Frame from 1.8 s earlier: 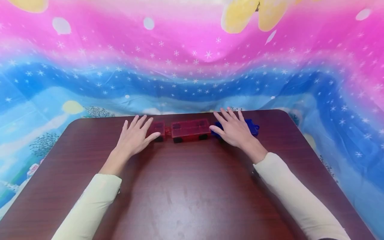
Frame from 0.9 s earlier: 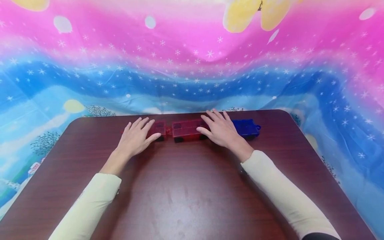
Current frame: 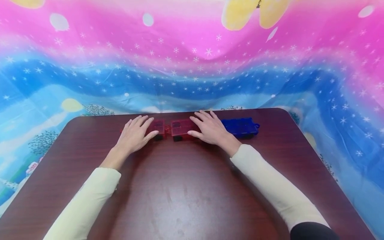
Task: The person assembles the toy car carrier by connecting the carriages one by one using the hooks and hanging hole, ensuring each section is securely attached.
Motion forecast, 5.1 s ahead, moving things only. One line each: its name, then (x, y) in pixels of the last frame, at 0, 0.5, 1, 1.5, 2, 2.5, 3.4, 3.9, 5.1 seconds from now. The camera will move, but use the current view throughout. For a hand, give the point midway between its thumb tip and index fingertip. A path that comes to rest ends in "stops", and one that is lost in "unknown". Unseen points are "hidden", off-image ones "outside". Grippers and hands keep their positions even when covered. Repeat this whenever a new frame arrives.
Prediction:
right hand: (191, 125) (185, 126) (183, 127) stops

